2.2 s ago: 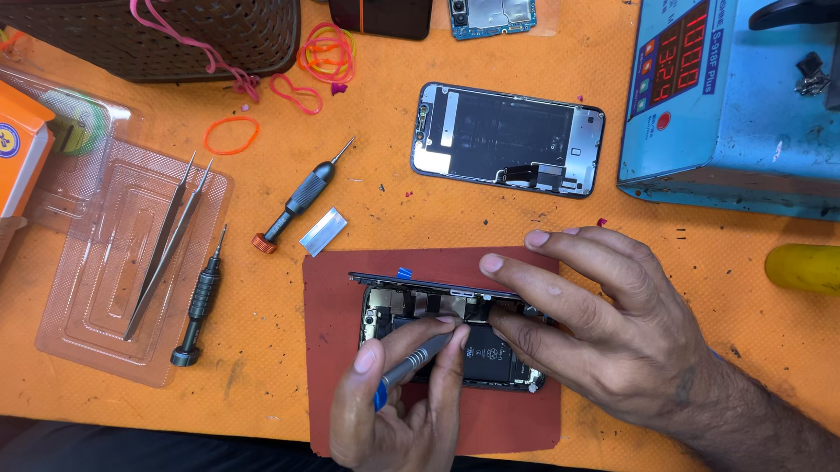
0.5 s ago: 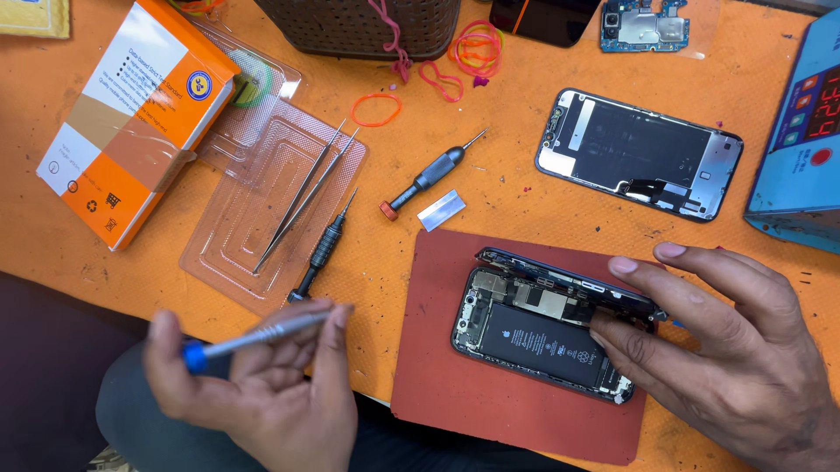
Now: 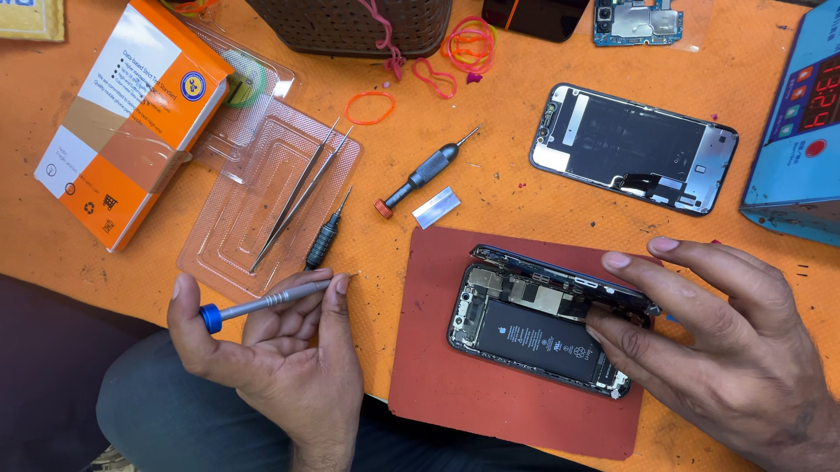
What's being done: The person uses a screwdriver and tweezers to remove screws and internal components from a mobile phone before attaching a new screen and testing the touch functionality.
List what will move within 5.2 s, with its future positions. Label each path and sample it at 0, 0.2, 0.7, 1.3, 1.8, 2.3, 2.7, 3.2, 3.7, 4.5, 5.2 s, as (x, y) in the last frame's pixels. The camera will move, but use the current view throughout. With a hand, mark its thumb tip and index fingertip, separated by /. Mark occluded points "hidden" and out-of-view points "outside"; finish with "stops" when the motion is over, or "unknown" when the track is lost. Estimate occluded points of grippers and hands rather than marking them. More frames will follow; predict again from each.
silver screwdriver with blue cap: (273, 300) (274, 297) (367, 350) (389, 364) (385, 365) (383, 370) (467, 343) (541, 321) (547, 317) (610, 346) (642, 341)
left hand: (333, 284)/(194, 284) (334, 284)/(196, 280) (434, 355)/(296, 306) (442, 367)/(333, 317) (442, 366)/(329, 321) (440, 369)/(316, 332) (523, 345)/(391, 304) (564, 331)/(518, 298) (569, 324)/(525, 289) (618, 373)/(630, 340) (665, 371)/(705, 353)
right hand: (605, 338)/(592, 319) (607, 335)/(600, 323) (609, 348)/(599, 329) (609, 344)/(599, 328) (608, 347)/(598, 328) (617, 337)/(602, 318) (609, 337)/(612, 316) (622, 342)/(619, 314) stops

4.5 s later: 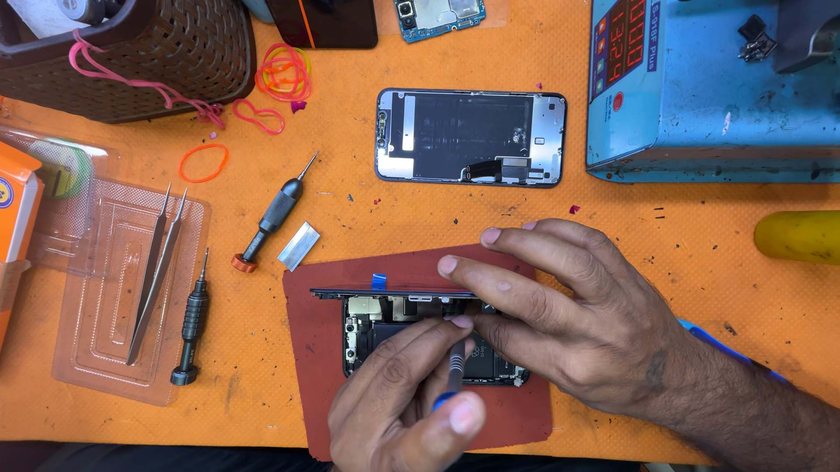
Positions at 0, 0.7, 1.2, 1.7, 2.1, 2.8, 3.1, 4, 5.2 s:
silver screwdriver with blue cap: (455, 367) (459, 364) (463, 364) (464, 360) (469, 359) (467, 370) (463, 378) (147, 427) (149, 424)
phone screen with blue pull tab: (408, 294) (409, 294) (411, 294) (410, 293) (409, 292) (412, 295) (421, 296) (445, 294) (442, 299)
left hand: (472, 391)/(467, 358) (501, 382)/(497, 369) (499, 384)/(495, 377) (483, 362)/(498, 374) (479, 365)/(507, 376) (466, 363)/(507, 391) (459, 354)/(494, 401) (222, 390)/(31, 463) (226, 387)/(53, 454)
right hand: (492, 345)/(475, 316) (486, 347)/(476, 318) (487, 349)/(477, 319) (487, 348)/(473, 318) (488, 352)/(493, 326) (499, 346)/(502, 331) (498, 356)/(490, 337) (499, 356)/(477, 341) (493, 348)/(472, 337)

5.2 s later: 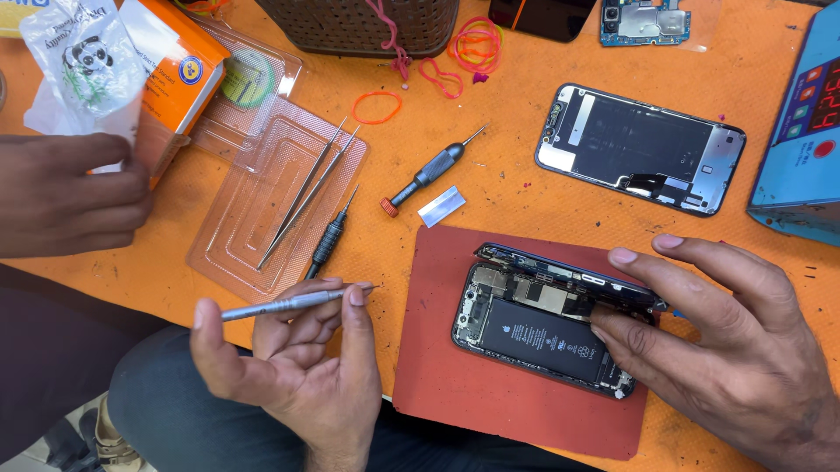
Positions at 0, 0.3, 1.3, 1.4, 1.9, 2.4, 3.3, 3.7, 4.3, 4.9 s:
silver screwdriver with blue cap: (291, 303) (322, 295) (329, 287) (330, 286) (345, 284) (342, 304) (512, 317) (513, 314) (517, 315) (521, 316)
left hand: (350, 294)/(225, 299) (390, 296)/(367, 259) (401, 288)/(378, 251) (400, 288)/(379, 255) (406, 286)/(351, 251) (412, 301)/(310, 276) (571, 335)/(440, 279) (569, 333)/(444, 277) (571, 332)/(450, 279) (576, 334)/(459, 277)
right hand: (608, 336)/(598, 318) (602, 340)/(596, 323) (606, 353)/(603, 331) (606, 352)/(603, 330) (606, 352)/(600, 328) (603, 349)/(605, 324) (603, 343)/(606, 315) stops

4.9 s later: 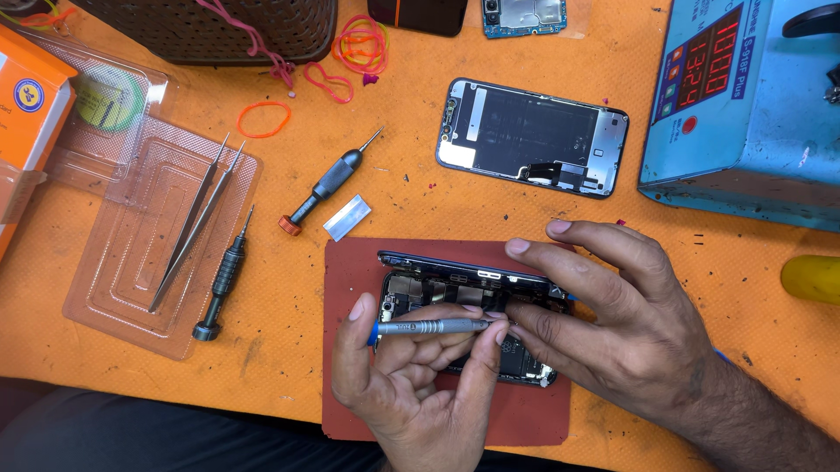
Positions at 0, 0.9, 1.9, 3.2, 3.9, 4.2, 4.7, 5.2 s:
silver screwdriver with blue cap: (433, 326) (395, 362) (453, 402) (429, 392) (407, 362) (421, 357) (436, 348) (443, 350)
left hand: (490, 335)/(364, 297) (456, 351)/(331, 352) (453, 393)/(457, 351) (447, 375)/(441, 355) (348, 345)/(432, 342) (462, 354)/(372, 327) (479, 345)/(375, 330) (483, 344)/(389, 328)
right hand: (518, 335)/(513, 312) (515, 336)/(514, 313) (532, 333)/(530, 307) (540, 330)/(533, 303) (528, 331)/(536, 302) (522, 337)/(532, 314) stops

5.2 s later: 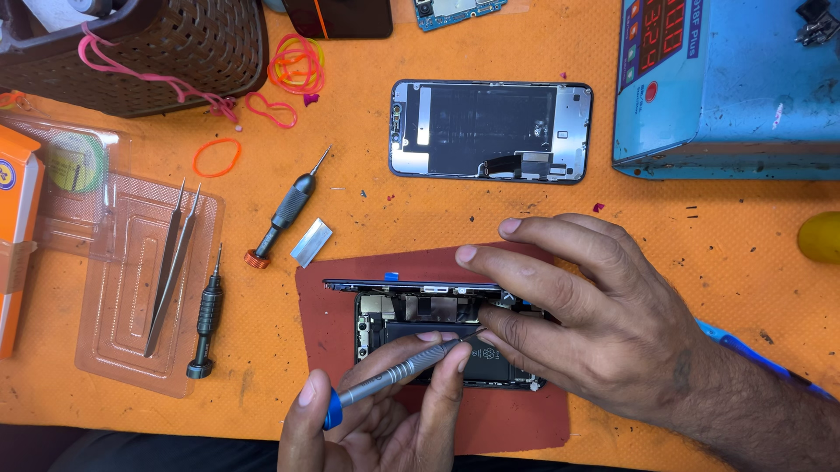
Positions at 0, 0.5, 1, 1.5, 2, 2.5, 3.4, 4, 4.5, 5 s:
silver screwdriver with blue cap: (398, 374) (414, 416) (429, 405) (427, 403) (424, 402) (422, 399) (452, 370) (444, 372) (452, 374) (457, 373)
left hand: (450, 356)/(326, 364) (446, 380)/(418, 363) (456, 373)/(431, 357) (444, 372)/(430, 356) (441, 373)/(428, 354) (437, 373)/(424, 352) (463, 375)/(438, 346) (469, 367)/(426, 347) (484, 389)/(437, 343) (496, 400)/(452, 337)
right hand: (485, 350)/(493, 323) (488, 351)/(496, 322) (495, 343)/(504, 318) (510, 340)/(507, 316) (510, 341)/(507, 317) (511, 338)/(503, 312) (515, 336)/(512, 312) (507, 338)/(509, 318) (507, 342)/(498, 313) (499, 352)/(500, 326)

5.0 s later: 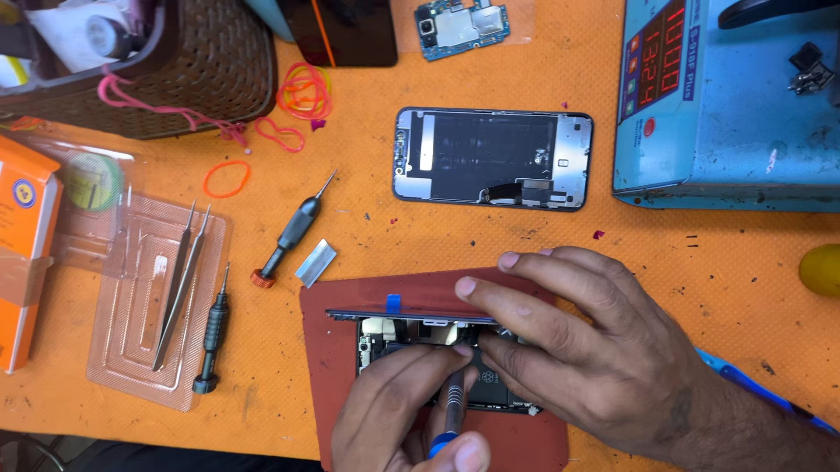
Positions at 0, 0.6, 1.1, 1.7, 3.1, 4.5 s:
silver screwdriver with blue cap: (454, 396) (251, 429) (226, 395) (224, 392) (222, 393) (420, 363)
phone screen with blue pull tab: (423, 319) (445, 313) (456, 304) (455, 304) (454, 305) (423, 307)
left hand: (492, 425)/(450, 359) (301, 407)/(161, 452) (291, 374)/(126, 404) (292, 366)/(128, 397) (293, 365)/(125, 401) (467, 343)/(381, 358)
right hand: (496, 375)/(498, 349) (498, 377)/(493, 354) (505, 382)/(502, 355) (503, 380)/(501, 358) (507, 376)/(497, 338) (496, 365)/(467, 328)

